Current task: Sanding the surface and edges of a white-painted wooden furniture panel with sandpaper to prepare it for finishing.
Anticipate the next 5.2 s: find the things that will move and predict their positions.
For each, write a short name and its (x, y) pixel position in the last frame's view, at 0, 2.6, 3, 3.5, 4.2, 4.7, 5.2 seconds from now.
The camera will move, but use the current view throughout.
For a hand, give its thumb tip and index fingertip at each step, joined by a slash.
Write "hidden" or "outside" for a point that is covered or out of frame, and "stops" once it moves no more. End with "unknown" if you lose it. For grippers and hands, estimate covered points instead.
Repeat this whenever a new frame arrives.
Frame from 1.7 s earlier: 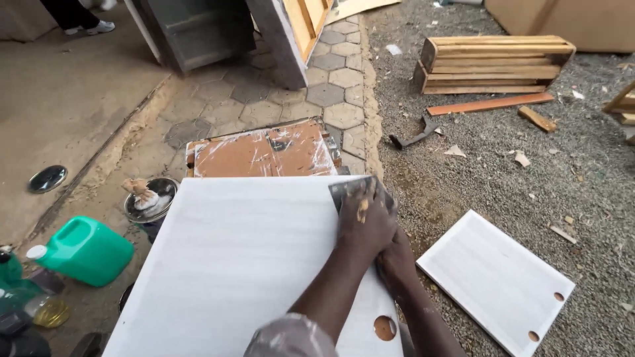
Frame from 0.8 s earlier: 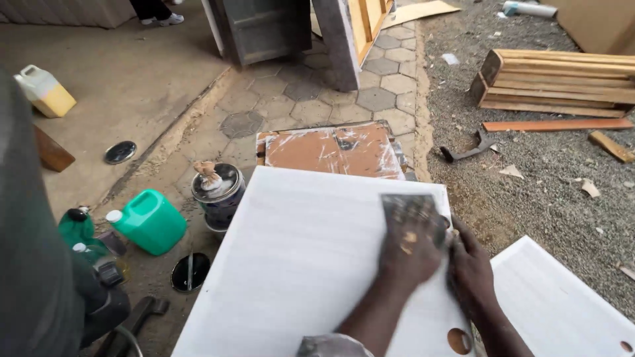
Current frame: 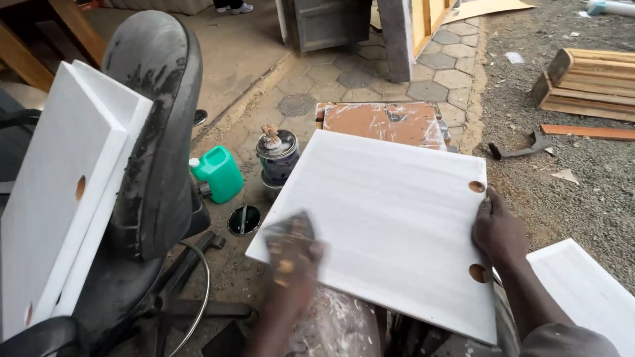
white wooden panel with two hinge holes: (387, 220) (412, 171) (425, 179) (447, 187) (482, 178) (462, 178) (466, 181)
folded sandpaper sheet: (290, 236) (290, 206) (277, 19) (248, 85) (292, 167) (286, 233) (286, 239)
left hand: (323, 252)/(311, 225) (297, 203)/(297, 194) (275, 43)/(295, 50) (257, 83)/(259, 117) (289, 194)/(291, 182) (285, 247)/(287, 234) (279, 245)/(288, 247)
right hand: (486, 201)/(488, 193) (341, 31)/(388, 50) (312, 45)/(388, 51) (303, 58)/(386, 53) (346, 51)/(416, 51) (344, 49)/(415, 50) (347, 47)/(411, 54)

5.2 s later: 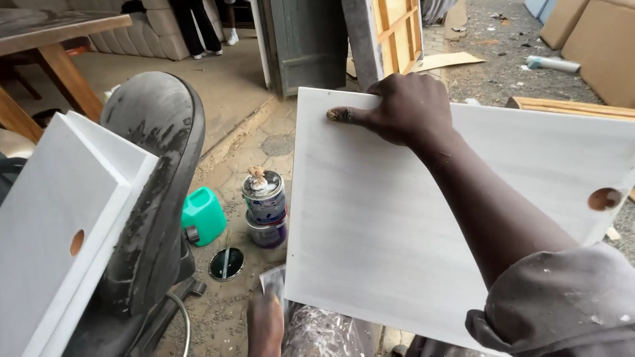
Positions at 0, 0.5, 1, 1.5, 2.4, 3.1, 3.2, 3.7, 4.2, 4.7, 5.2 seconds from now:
folded sandpaper sheet: (273, 285) (273, 143) (274, 158) (275, 266) (280, 71) (260, 134) (264, 227) (259, 187) (265, 92) (263, 81) (269, 219)
left hand: (266, 292)/(274, 294) (283, 155)/(282, 161) (279, 164)/(287, 170) (281, 252)/(279, 241) (301, 80)/(252, 57) (271, 149)/(275, 152) (277, 219)/(282, 227) (273, 179)/(274, 179) (267, 134)/(270, 127) (265, 114)/(273, 133) (277, 221)/(280, 215)
right hand: (332, 117)/(385, 122) (327, 113)/(365, 105) (326, 115)/(362, 103) (314, 120)/(375, 120) (313, 113)/(346, 98) (320, 116)/(363, 108) (319, 118)/(372, 108) (316, 114)/(360, 104) (314, 118)/(356, 109) (314, 117)/(372, 110) (316, 115)/(380, 115)

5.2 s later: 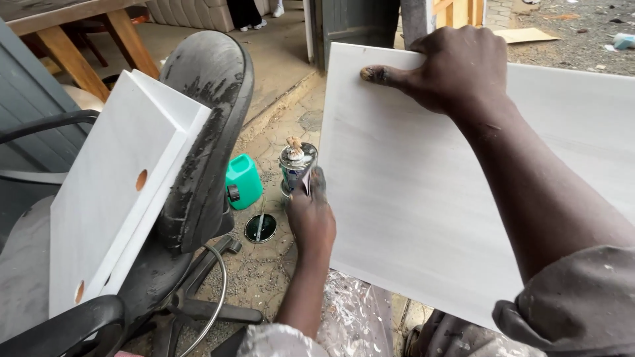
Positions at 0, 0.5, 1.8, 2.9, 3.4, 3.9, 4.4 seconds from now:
white wooden panel with two hinge holes: (481, 198) (487, 199) (503, 200) (497, 201) (505, 208) (493, 205) (488, 209)
folded sandpaper sheet: (309, 179) (300, 183) (312, 186) (304, 121) (311, 241) (298, 234) (292, 195)
left hand: (317, 181)/(320, 177) (313, 181)/(319, 201) (316, 194)/(317, 184) (337, 160)/(328, 133) (314, 243)/(327, 264) (304, 233)/(298, 259) (298, 210)/(306, 226)
right hand: (366, 73)/(434, 77) (364, 74)/(428, 76) (372, 78)/(425, 68) (345, 76)/(416, 72) (376, 77)/(441, 76) (359, 79)/(425, 71) (348, 70)/(424, 79)

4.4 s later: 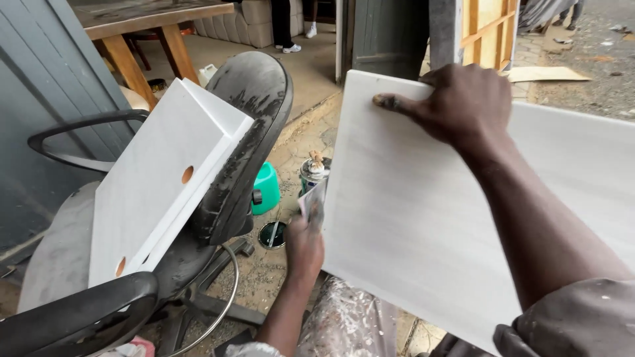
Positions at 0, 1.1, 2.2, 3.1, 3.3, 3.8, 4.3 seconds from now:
white wooden panel with two hinge holes: (496, 230) (502, 221) (502, 217) (505, 227) (497, 226) (497, 227) (504, 229)
folded sandpaper sheet: (314, 201) (326, 133) (366, 44) (313, 141) (370, 78) (319, 250) (362, 54)
left hand: (318, 216)/(324, 232) (330, 151)/(335, 144) (350, 64)/(346, 100) (285, 155)/(300, 136) (334, 92)/(342, 83) (298, 264)/(311, 263) (355, 76)/(358, 85)
right hand: (378, 96)/(445, 108) (377, 102)/(433, 102) (381, 100)/(435, 100) (392, 67)/(422, 88) (412, 89)/(429, 98) (379, 85)/(418, 99) (388, 73)/(422, 100)

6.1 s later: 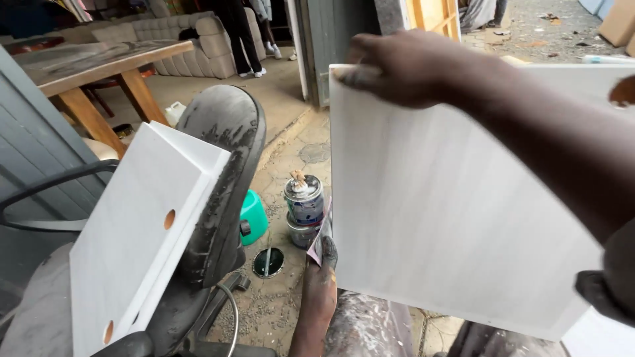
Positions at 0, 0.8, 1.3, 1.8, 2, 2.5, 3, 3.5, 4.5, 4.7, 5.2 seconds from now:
white wooden panel with two hinge holes: (476, 203) (485, 199) (454, 203) (512, 201) (517, 206) (497, 202) (486, 199) (495, 203) (487, 204) (490, 199) (471, 194)
folded sandpaper sheet: (321, 236) (322, 183) (304, 257) (342, 274) (337, 231) (333, 289) (325, 252) (317, 160) (324, 162) (321, 98) (312, 47)
left hand: (332, 242)/(329, 231) (327, 181)/(321, 180) (311, 252)/(316, 252) (350, 285)/(351, 299) (349, 248)/(353, 254) (333, 298)/(337, 305) (331, 263)/(335, 270) (327, 179)/(328, 178) (336, 180)/(337, 162) (330, 132)/(336, 113) (306, 66)/(308, 83)
right hand: (339, 80)/(379, 79) (376, 102)/(419, 90) (339, 114)/(382, 97) (403, 108)/(448, 93) (405, 106)/(453, 94) (385, 107)/(426, 92) (379, 108)/(422, 90) (390, 101)/(425, 80) (374, 107)/(411, 85) (380, 104)/(415, 79) (357, 106)/(398, 84)

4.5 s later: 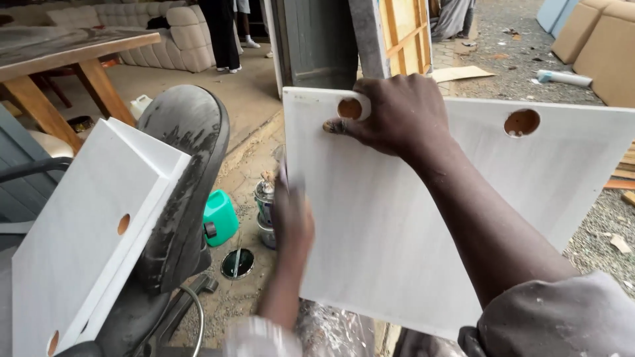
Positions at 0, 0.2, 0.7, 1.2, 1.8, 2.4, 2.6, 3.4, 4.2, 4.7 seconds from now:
white wooden panel with two hinge holes: (432, 223) (434, 218) (418, 213) (417, 216) (442, 221) (412, 197) (408, 201) (407, 201) (416, 204) (422, 205)
folded sandpaper sheet: (284, 177) (280, 114) (266, 67) (268, 175) (299, 228) (260, 182) (254, 96) (272, 73) (284, 258) (274, 258)
left hand: (295, 195)/(297, 176) (288, 148)/(295, 128) (259, 86)/(263, 100) (277, 167)/(288, 168) (303, 215)/(305, 211) (278, 182)/(270, 179) (266, 115)/(263, 123) (264, 97)/(265, 96) (291, 257)/(292, 252) (284, 262)/(292, 279)
right hand: (329, 126)/(365, 107) (335, 124)/(369, 101) (313, 125)/(353, 106) (318, 128)/(363, 109) (338, 122)/(386, 111) (309, 124)/(350, 100) (303, 120)/(349, 103) (306, 120)/(350, 106) unknown

